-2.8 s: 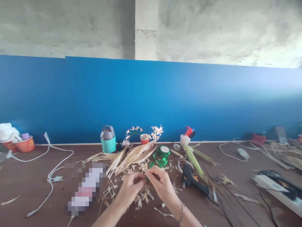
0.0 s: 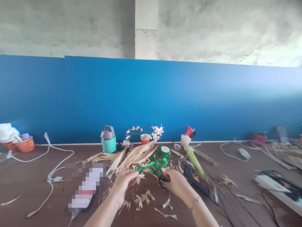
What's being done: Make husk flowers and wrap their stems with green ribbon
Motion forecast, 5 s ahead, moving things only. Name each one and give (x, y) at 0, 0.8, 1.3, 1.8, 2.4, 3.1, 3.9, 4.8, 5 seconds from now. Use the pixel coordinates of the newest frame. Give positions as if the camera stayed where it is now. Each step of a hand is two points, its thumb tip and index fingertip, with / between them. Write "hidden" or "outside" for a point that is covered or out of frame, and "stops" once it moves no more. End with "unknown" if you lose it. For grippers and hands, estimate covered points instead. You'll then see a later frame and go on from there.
green ribbon: (146, 166) (144, 161) (144, 164) (144, 164) (146, 169) (142, 172) (142, 173) (144, 174) (150, 177)
black-handled scissors: (160, 178) (173, 190) (167, 188) (169, 188) (163, 187) (168, 184) stops
left hand: (139, 172)/(138, 177) (135, 168)/(133, 170) (136, 170)/(134, 170) (136, 169)/(135, 172) (139, 171)/(139, 175) (142, 176)/(143, 181) (142, 178)/(144, 178) stops
right hand: (168, 182)/(165, 181) (175, 195)/(170, 188) (163, 192)/(160, 186) (170, 193)/(168, 184) (169, 187)/(166, 182) (145, 175)/(141, 174) (147, 173)/(145, 177) (147, 172)/(145, 172) (175, 171)/(169, 165)

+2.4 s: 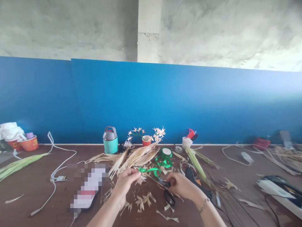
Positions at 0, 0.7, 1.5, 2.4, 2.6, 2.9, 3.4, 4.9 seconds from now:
green ribbon: (148, 170) (143, 174) (144, 175) (146, 176) (151, 178) (152, 179) (151, 179) (144, 174)
black-handled scissors: (166, 189) (172, 184) (172, 184) (172, 184) (172, 184) (172, 184) (172, 184) hidden
black hot glue gun: (194, 180) (194, 180) (194, 180) (194, 180) (191, 180) (189, 180) (185, 168) (155, 176)
left hand: (141, 173)/(141, 177) (144, 177)/(145, 182) (144, 179)/(146, 180) (145, 179)/(145, 180) stops
right hand: (170, 189)/(167, 184) (147, 177)/(142, 175) (149, 175)/(147, 179) (149, 174)/(147, 174) (177, 174)/(171, 168) (202, 187)/(195, 180) (187, 176)/(185, 167) (156, 185)/(160, 190)

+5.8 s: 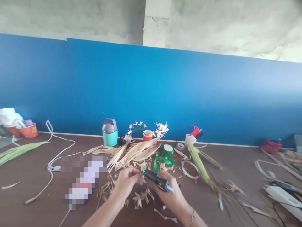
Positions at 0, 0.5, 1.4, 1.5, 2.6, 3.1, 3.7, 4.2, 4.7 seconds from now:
green ribbon: (144, 170) (144, 170) (144, 171) (144, 171) (144, 170) (144, 170) (149, 174) (150, 175) (145, 170)
black hot glue gun: (158, 180) (158, 181) (158, 180) (158, 180) (157, 181) (157, 182) (184, 167) (198, 184) (198, 184)
right hand: (157, 182)/(161, 188) (157, 183)/(161, 188) (158, 183)/(159, 189) (158, 183)/(160, 189) (157, 184)/(161, 189) (155, 185)/(159, 190) (183, 175)/(183, 168) (169, 170)/(164, 165) (149, 172)/(150, 179)

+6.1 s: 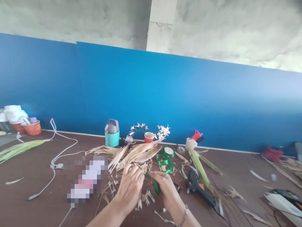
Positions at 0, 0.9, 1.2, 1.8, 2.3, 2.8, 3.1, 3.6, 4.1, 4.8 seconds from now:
left hand: (141, 176)/(143, 185) (141, 176)/(145, 184) (141, 176)/(146, 183) (142, 176)/(145, 183) (142, 177)/(145, 183) (142, 177)/(146, 183) (142, 177)/(146, 182) (143, 177)/(146, 182) (143, 176)/(145, 181) (145, 177)/(150, 176)
right hand: (148, 172)/(150, 181) (149, 171)/(151, 180) (150, 172)/(153, 180) (150, 172)/(152, 180) (150, 172)/(151, 180) (150, 173)/(152, 181) (150, 173)/(151, 180) (150, 173)/(152, 181) (150, 173)/(154, 181) (152, 172)/(156, 180)

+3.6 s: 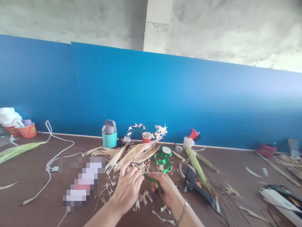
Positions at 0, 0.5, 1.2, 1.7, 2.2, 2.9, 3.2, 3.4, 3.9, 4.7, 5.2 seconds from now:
husk flower with thin stem: (143, 170) (143, 169) (143, 169) (143, 169) (144, 171) (141, 177) (141, 178) stops
green ribbon: (154, 180) (154, 180) (156, 181) (156, 181) (154, 181) (149, 175) (144, 173) (144, 174) (146, 179) (147, 181) (148, 181)
left hand: (140, 177)/(143, 183) (140, 177)/(143, 182) (142, 177)/(147, 176) (142, 177)/(147, 177) (142, 177)/(147, 181) (144, 174)/(143, 175) (145, 175)/(144, 176) (144, 176)/(144, 176) (145, 175)/(143, 175) (146, 178)/(145, 178) (146, 179)/(145, 179)

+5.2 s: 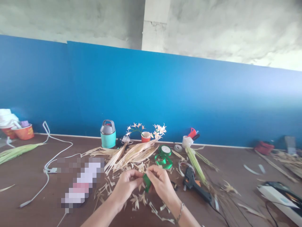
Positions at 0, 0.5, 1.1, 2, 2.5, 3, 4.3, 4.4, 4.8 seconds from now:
husk flower with thin stem: (141, 179) (141, 179) (141, 179) (142, 179) (139, 180) (135, 174) (132, 171) stops
black-handled scissors: (174, 186) (174, 186) (174, 186) (174, 186) (174, 186) (165, 189) (151, 192) (150, 192) (147, 190)
left hand: (145, 178)/(145, 178) (143, 179)/(145, 177) (143, 179)/(144, 178) (143, 179)/(145, 179) (141, 177)/(142, 176) (136, 171)/(136, 170) (134, 167)/(133, 166) stops
right hand: (146, 170)/(145, 177) (146, 170)/(146, 177) (146, 171)/(146, 178) (146, 171)/(146, 179) (154, 164)/(152, 165) (173, 195)/(165, 183) (151, 192)/(148, 194) (150, 192)/(147, 193) (147, 193)/(145, 191)

